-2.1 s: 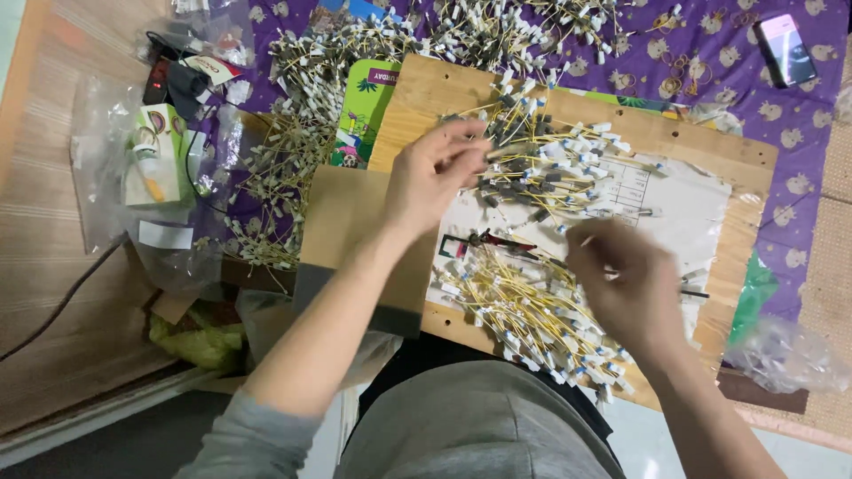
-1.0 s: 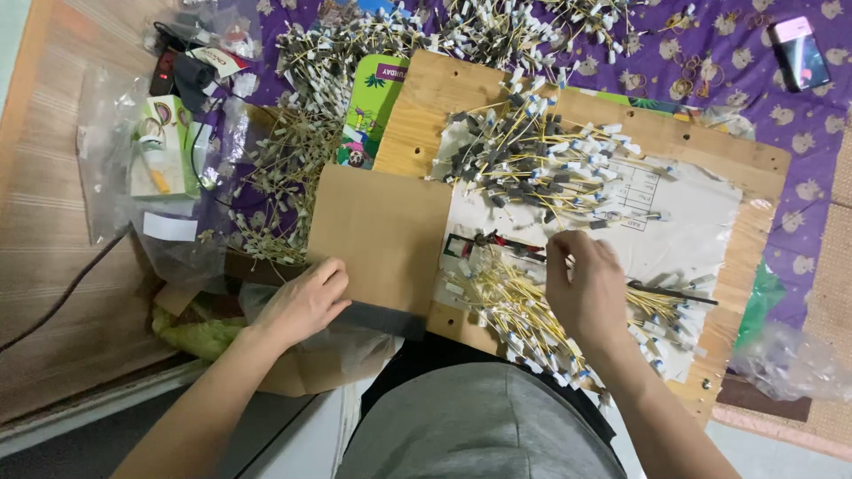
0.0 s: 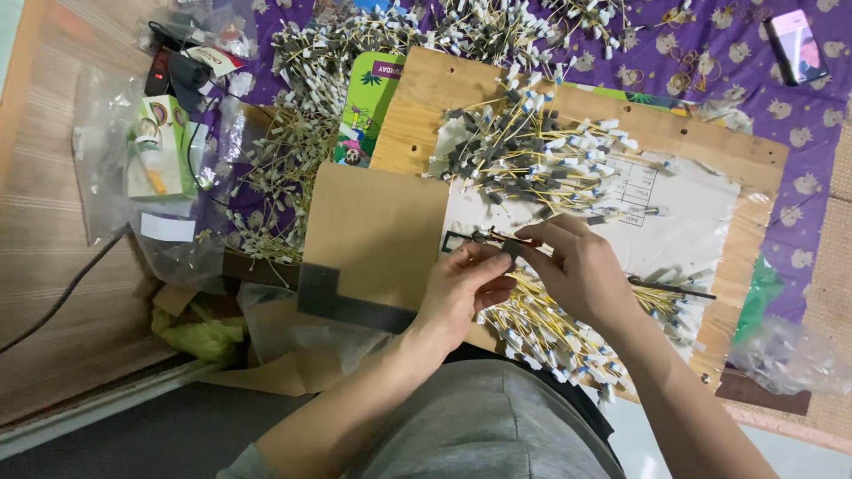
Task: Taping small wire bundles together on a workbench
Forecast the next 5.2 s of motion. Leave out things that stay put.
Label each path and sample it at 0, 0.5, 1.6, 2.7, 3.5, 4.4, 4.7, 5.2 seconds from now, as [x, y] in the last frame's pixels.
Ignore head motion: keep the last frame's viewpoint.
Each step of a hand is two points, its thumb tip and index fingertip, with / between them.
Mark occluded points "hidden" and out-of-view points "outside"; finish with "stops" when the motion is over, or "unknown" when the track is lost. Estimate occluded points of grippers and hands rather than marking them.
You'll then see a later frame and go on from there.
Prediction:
yellow wire bundle with white connectors: [516, 241] [514, 241] [518, 252] [513, 270] hidden hidden hidden hidden
yellow wire bundle with white connectors: hidden hidden hidden hidden hidden [594, 312] [609, 297] [514, 240]
gray foam tape strip: [511, 249] [510, 249] [514, 245] [521, 270] hidden hidden hidden hidden
gray foam tape strip: hidden hidden hidden hidden hidden [315, 288] [330, 282] [436, 258]
left hand: [507, 260]/[501, 256] [515, 253]/[502, 252] [483, 206]/[518, 242] [520, 295]/[521, 220] [415, 200]/[413, 177] [337, 302]/[320, 296] [344, 294]/[321, 284] [436, 265]/[423, 233]
right hand: [526, 249]/[519, 235] [528, 251]/[519, 236] [534, 263]/[532, 259] [534, 270]/[529, 276] [604, 301]/[605, 316] [584, 308]/[587, 309] [595, 314]/[593, 309] [522, 251]/[522, 240]

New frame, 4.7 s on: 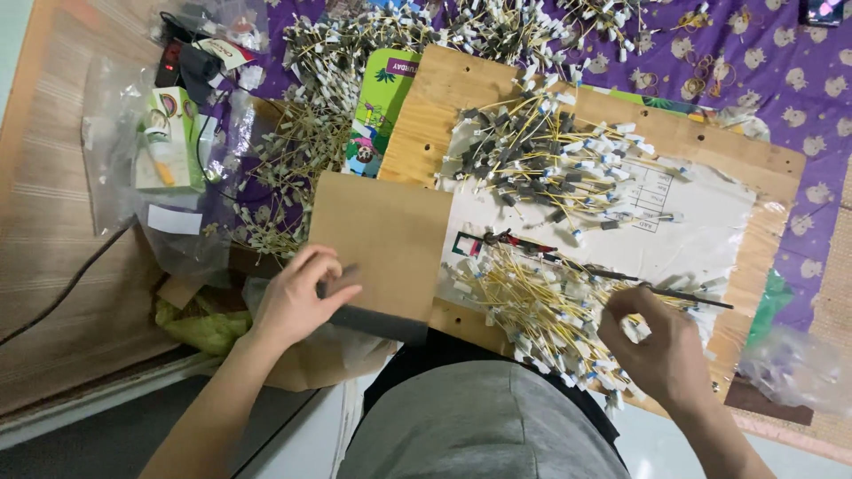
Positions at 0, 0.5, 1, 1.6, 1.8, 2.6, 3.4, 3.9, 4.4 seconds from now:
yellow wire bundle with white connectors: [626, 303] [531, 243] [527, 243] [526, 245] [526, 243] [536, 267] [523, 169] hidden hidden
gray foam tape strip: [342, 279] [452, 259] [522, 251] [521, 249] [530, 245] [533, 260] hidden hidden hidden
left hand: [356, 292]/[333, 281] [452, 266]/[439, 233] [519, 263]/[511, 261] [537, 242]/[512, 249] [518, 253]/[523, 282] [512, 246]/[526, 204] [503, 170]/[501, 134] [316, 298]/[322, 269] [331, 298]/[316, 300]
right hand: [611, 320]/[609, 315] [538, 254]/[539, 243] [541, 255]/[539, 243] [545, 257]/[539, 240] [548, 247]/[549, 236] [555, 282]/[554, 273] [630, 255]/[621, 260] [543, 282]/[550, 275] [543, 279]/[548, 276]

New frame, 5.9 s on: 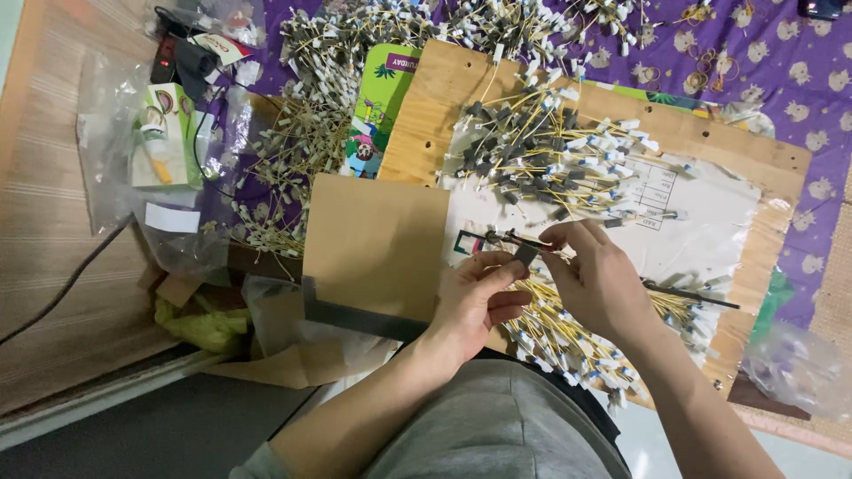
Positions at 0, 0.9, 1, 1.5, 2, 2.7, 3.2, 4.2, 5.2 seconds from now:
yellow wire bundle with white connectors: [528, 242] [536, 253] [536, 256] [547, 262] [536, 272] [543, 297] hidden hidden hidden
yellow wire bundle with white connectors: hidden hidden hidden hidden hidden hidden hidden [567, 317] [553, 267]
gray foam tape strip: [524, 255] [529, 269] [529, 274] [537, 266] [537, 273] [545, 297] hidden hidden hidden
left hand: [520, 267]/[512, 261] [503, 221]/[537, 251] [502, 213]/[544, 250] [493, 212]/[539, 259] [536, 286]/[529, 231] [556, 314]/[580, 242] [480, 172]/[472, 126] [325, 298]/[304, 306] [341, 306]/[334, 296]
right hand: [547, 256]/[547, 239] [549, 266]/[552, 262] [559, 265]/[554, 267] [555, 284]/[551, 289] [561, 284]/[559, 287] [566, 301]/[564, 317] [564, 289]/[557, 276] [558, 322]/[564, 315] [564, 289]/[556, 278]

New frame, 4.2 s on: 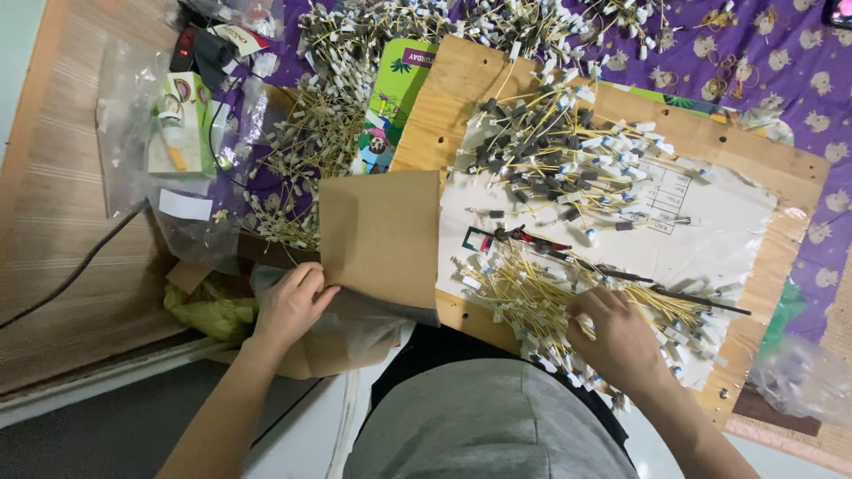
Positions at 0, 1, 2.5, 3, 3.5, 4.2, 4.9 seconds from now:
brown backing sheet with foam tape strips: [379, 243] [398, 236] stops
yellow wire bundle with white connectors: [575, 317] [565, 265] [544, 238] [544, 240] [548, 243] [537, 254] [534, 261]
gray foam tape strip: hidden [340, 281] [536, 252] [536, 248] [543, 240] [540, 258] hidden
left hand: [334, 288]/[313, 295] [350, 296]/[343, 286] [534, 263]/[522, 257] [545, 242]/[521, 250] [510, 193]/[540, 239] [537, 276]/[540, 222] [535, 272]/[543, 243]
right hand: [566, 321]/[572, 315] [575, 287]/[568, 275] [555, 254]/[551, 226] [555, 258]/[549, 234] [562, 259]/[558, 256] [560, 267]/[556, 262] [552, 269]/[544, 269]

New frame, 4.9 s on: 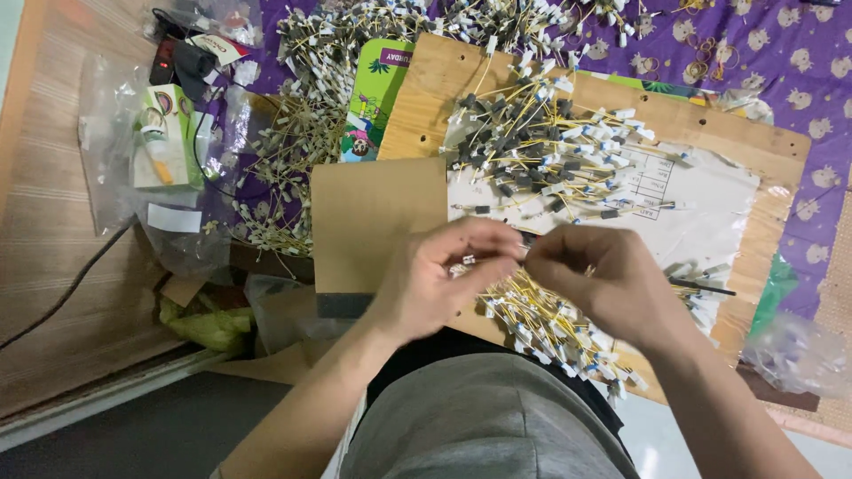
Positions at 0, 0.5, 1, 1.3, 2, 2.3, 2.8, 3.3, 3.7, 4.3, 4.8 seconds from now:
brown backing sheet with foam tape strips: [379, 238] [379, 239] [379, 211] stops
yellow wire bundle with white connectors: hidden hidden [561, 295] [546, 254] [514, 233] [525, 234] [528, 234] [527, 231] [523, 233] [522, 245] [515, 255]
gray foam tape strip: hidden hidden hidden [434, 279] [434, 279] [494, 266] [534, 271] [519, 246] [518, 244] [522, 259] [520, 246]
left hand: [514, 269]/[520, 240] [347, 188]/[335, 184] [420, 254]/[418, 229] [453, 299]/[446, 285] [457, 314]/[428, 313] [493, 279]/[483, 262] [530, 285]/[520, 279] [522, 250]/[510, 256] [519, 255]/[509, 268] [519, 267]/[528, 237] [500, 223]/[517, 212]
right hand: [533, 265]/[526, 265] [576, 301]/[559, 297] [557, 307]/[556, 300] [545, 267]/[539, 258] [521, 235]/[521, 235] [536, 246]/[538, 230] [538, 246]/[538, 226] [540, 246]/[539, 226] [535, 240]/[538, 236] [540, 250]/[540, 250] [545, 263]/[537, 259]

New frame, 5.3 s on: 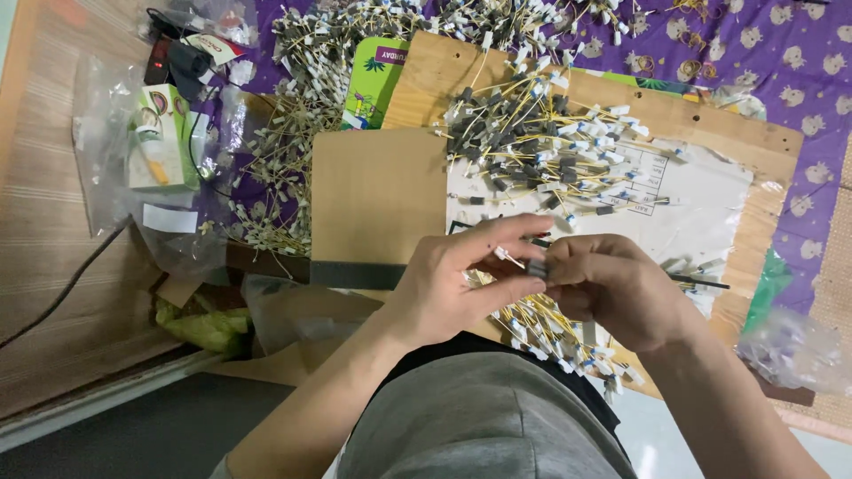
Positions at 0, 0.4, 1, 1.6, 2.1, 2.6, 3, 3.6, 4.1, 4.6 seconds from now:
yellow wire bundle with white connectors: [532, 267] [514, 247] hidden hidden hidden hidden hidden hidden hidden hidden
yellow wire bundle with white connectors: hidden hidden [534, 272] [543, 262] [519, 229] [523, 230] [522, 231] [515, 246] [517, 263] [553, 199]
gray foam tape strip: hidden hidden [426, 276] [419, 271] [495, 252] [516, 239] [518, 239] [519, 249] [523, 263] hidden
left hand: [541, 289]/[549, 220] [519, 258]/[523, 211] [426, 300]/[419, 292] [425, 282]/[412, 271] [490, 264]/[484, 254] [512, 248]/[504, 245] [518, 247]/[515, 268] [524, 272]/[524, 217] [515, 282]/[520, 208] [444, 234]/[455, 213]
right hand: [553, 273]/[555, 289] [531, 255]/[522, 265] [534, 282]/[535, 279] [537, 276]/[534, 266] [533, 242]/[536, 227] [539, 240]/[537, 223] [541, 232]/[536, 230] [542, 257]/[539, 249] [537, 274]/[539, 282] [558, 206]/[559, 187]

